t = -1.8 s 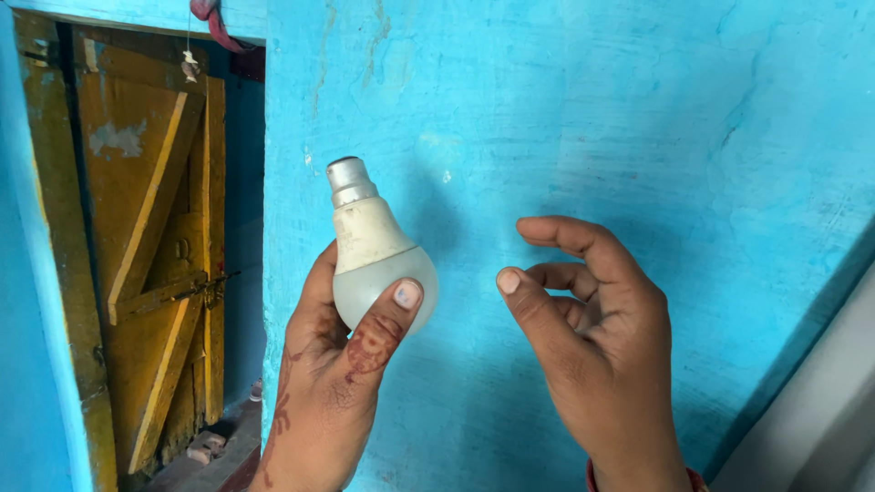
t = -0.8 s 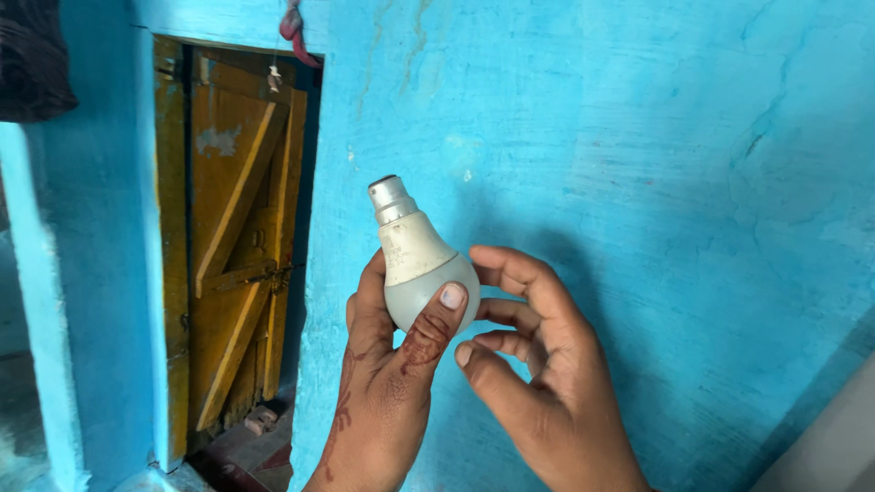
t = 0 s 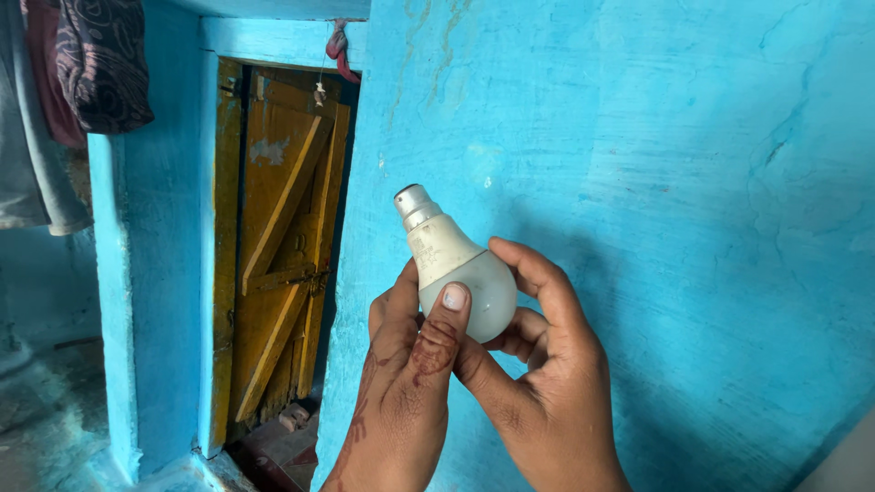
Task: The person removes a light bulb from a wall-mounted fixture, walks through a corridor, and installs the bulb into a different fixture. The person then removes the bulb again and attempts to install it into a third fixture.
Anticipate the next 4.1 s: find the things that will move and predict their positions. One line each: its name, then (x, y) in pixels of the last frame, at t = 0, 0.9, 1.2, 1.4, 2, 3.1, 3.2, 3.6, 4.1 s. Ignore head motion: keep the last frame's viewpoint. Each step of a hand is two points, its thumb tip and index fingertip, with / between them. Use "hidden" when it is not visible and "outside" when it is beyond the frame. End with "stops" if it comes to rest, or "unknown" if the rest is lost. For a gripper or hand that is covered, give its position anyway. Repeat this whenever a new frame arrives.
white LED light bulb: (455, 267) (348, 249) (204, 216) (138, 200) outside outside outside outside outside
left hand: (447, 286)/(428, 268) (299, 278)/(308, 248) (33, 254)/(90, 210) outside outside outside outside outside outside
right hand: (448, 334)/(493, 248) (319, 297)/(379, 219) (171, 264)/(264, 192) (100, 231)/(201, 179) outside outside/(21, 131) outside/(1, 126) outside outside

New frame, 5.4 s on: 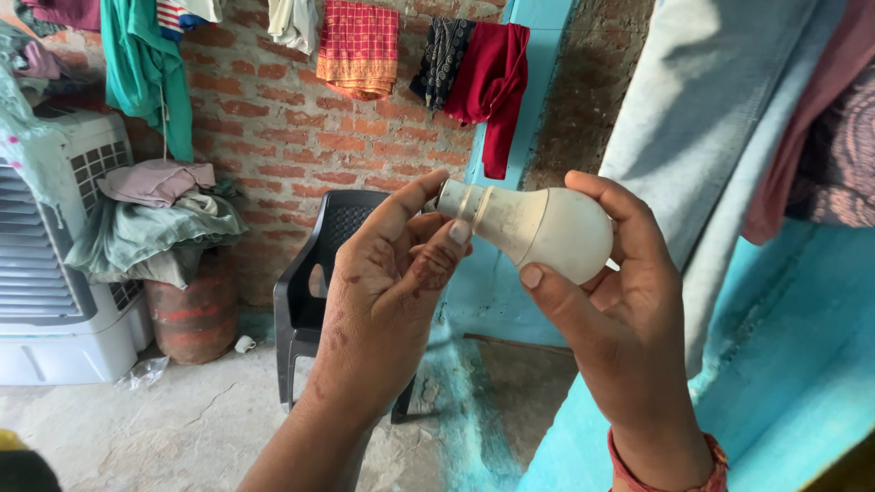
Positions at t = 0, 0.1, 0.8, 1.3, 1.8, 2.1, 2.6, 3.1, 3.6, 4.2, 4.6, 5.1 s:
white LED light bulb: (530, 227) (512, 212) (425, 132) (456, 128) (517, 121) (537, 124) (565, 115) (575, 116) (610, 114) (670, 113) (696, 114) (723, 122)
left hand: (460, 229)/(450, 175) (453, 216)/(441, 171) (394, 130)/(395, 109) (416, 132)/(418, 122) (463, 112)/(464, 105) (484, 118)/(487, 112) (524, 112)/(529, 107) (536, 117)/(542, 114) (571, 118)/(576, 115) (627, 117)/(631, 114) (656, 115)/(661, 112) (683, 124)/(690, 121)
right hand: (532, 267)/(573, 182) (511, 249)/(552, 170) (419, 150)/(449, 111) (451, 137)/(476, 115) (514, 124)/(534, 114) (532, 127)/(554, 119) (560, 116)/(580, 111) (570, 116)/(587, 113) (606, 116)/(623, 113) (666, 116)/(683, 110) (691, 115)/(709, 112) (715, 128)/(734, 118)

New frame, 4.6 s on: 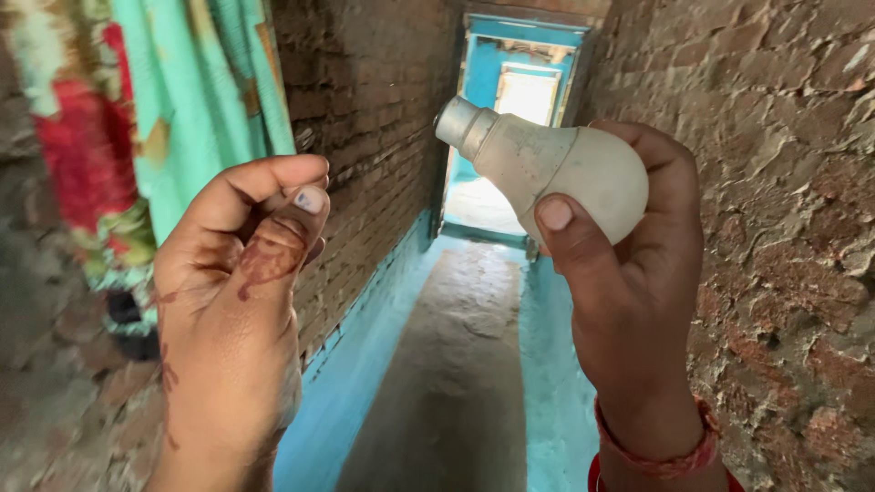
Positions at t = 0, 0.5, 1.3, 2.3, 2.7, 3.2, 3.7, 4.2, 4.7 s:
white LED light bulb: (550, 171) (506, 137) (568, 132) (542, 94) (540, 91) (551, 86) (543, 92) (519, 84) (510, 87)
left hand: (304, 201)/(315, 169) (357, 154)/(368, 136) (486, 136)/(488, 127) (484, 98)/(488, 93) (485, 99)/(487, 95) (501, 95)/(501, 90) (498, 100)/(499, 97) (485, 86)/(486, 84) (478, 90)/(479, 89)
right hand: (563, 196)/(598, 148) (500, 166)/(544, 121) (566, 142)/(587, 121) (540, 102)/(552, 91) (539, 97)/(550, 86) (550, 92)/(560, 81) (543, 97)/(554, 88) (518, 89)/(527, 80) (509, 90)/(516, 83)

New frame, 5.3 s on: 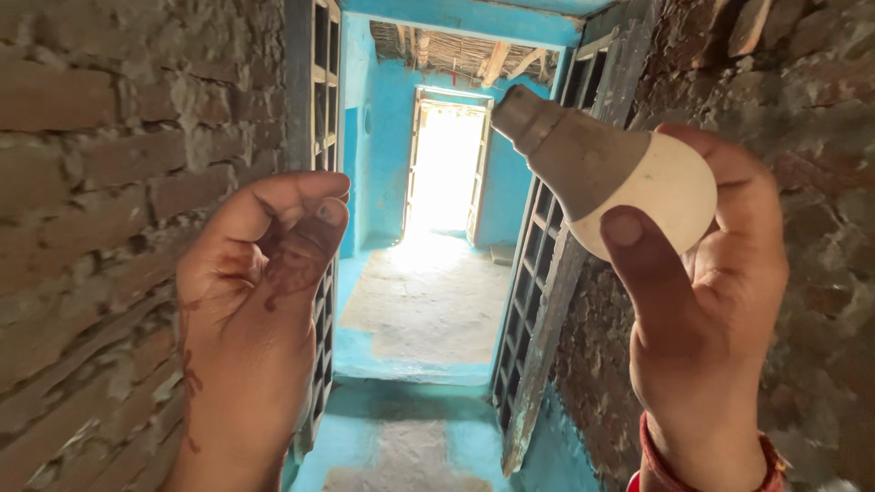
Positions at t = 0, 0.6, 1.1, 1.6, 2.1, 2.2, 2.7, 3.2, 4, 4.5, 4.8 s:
white LED light bulb: (612, 176) (525, 172) (462, 137) (445, 140) (462, 132) (466, 133) (462, 137) (448, 129) (466, 129) (485, 133) (493, 137)
left hand: (334, 212)/(342, 196) (373, 194)/(379, 181) (365, 152)/(369, 148) (372, 145)/(374, 145) (407, 138)/(408, 136) (410, 139)/(412, 136) (418, 140)/(419, 136) (412, 132)/(414, 129) (435, 131)/(437, 131) (456, 135)/(459, 134) (467, 137)/(471, 136)
right hand: (616, 217)/(660, 150) (515, 195)/(553, 163) (455, 151)/(482, 127) (438, 153)/(460, 133) (457, 143)/(475, 126) (460, 143)/(478, 127) (457, 145)/(471, 132) (443, 137)/(457, 126) (462, 135)/(474, 126) (481, 140)/(492, 130) (488, 143)/(500, 133)

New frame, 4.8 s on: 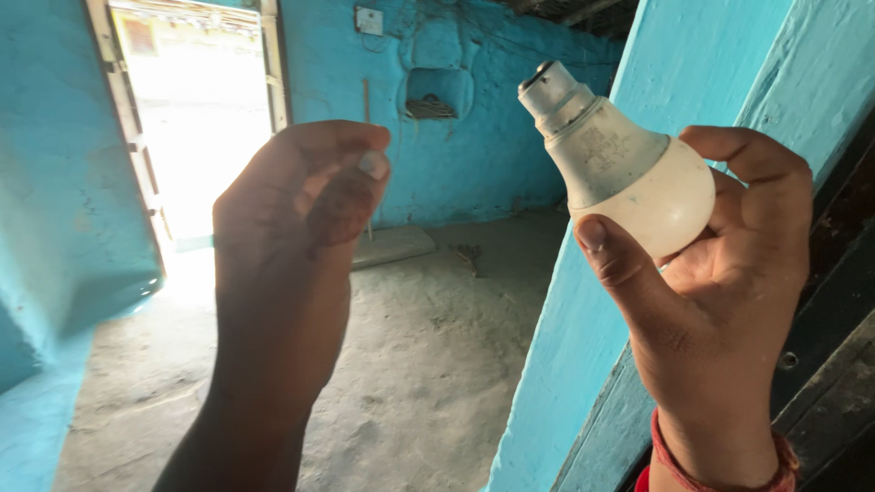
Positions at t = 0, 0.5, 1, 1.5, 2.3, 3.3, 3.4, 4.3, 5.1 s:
white LED light bulb: (621, 163) (547, 177) (456, 123) (395, 108) (459, 125) (482, 113) (480, 110) (507, 100) (496, 97)
left hand: (375, 168)/(384, 146) (375, 181)/(385, 171) (324, 129)/(339, 118) (299, 113)/(312, 109) (386, 127)/(393, 122) (430, 112)/(436, 114) (429, 110)/(436, 111) (474, 108)/(461, 91) (466, 103)/(462, 94)
right hand: (584, 217)/(697, 131) (525, 218)/(603, 154) (439, 154)/(494, 106) (382, 130)/(420, 97) (450, 140)/(474, 121) (474, 124)/(493, 112) (472, 121)/(491, 110) (502, 110)/(514, 102) (492, 103)/(502, 97)

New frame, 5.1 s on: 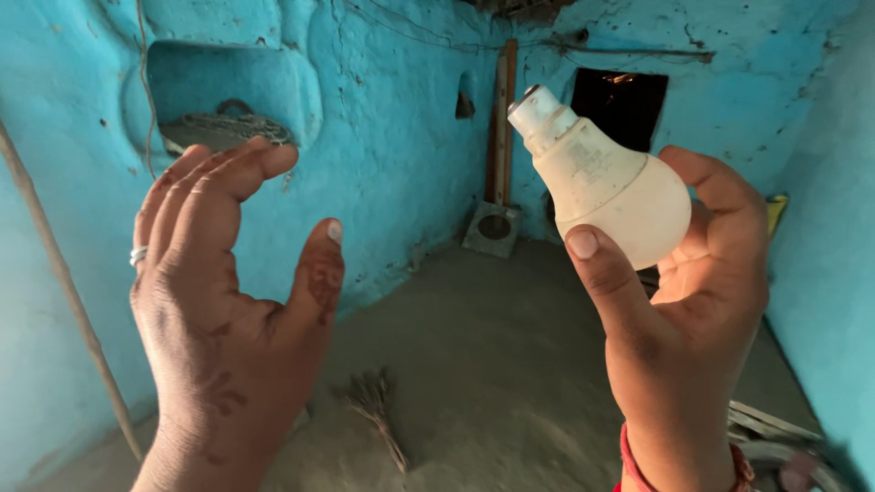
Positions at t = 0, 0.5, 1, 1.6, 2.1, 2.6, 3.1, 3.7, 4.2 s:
white LED light bulb: (603, 180) (426, 125) (403, 89) (362, 92) (305, 73) (266, 57) (237, 49) (211, 57) (166, 49)
left hand: (331, 227)/(281, 161) (258, 144)/(229, 112) (294, 110)/(279, 88) (276, 110)/(265, 91) (228, 84)/(216, 67) (189, 68)/(181, 54) (168, 62)/(165, 49) (160, 66)/(164, 55) (115, 56)/(121, 44)
right hand: (577, 233)/(654, 177) (412, 151)/(453, 118) (395, 107)/(422, 86) (357, 106)/(376, 88) (299, 85)/(319, 67) (262, 71)/(280, 55) (236, 64)/(250, 49) (213, 70)/(208, 61) (165, 64)/(147, 48)

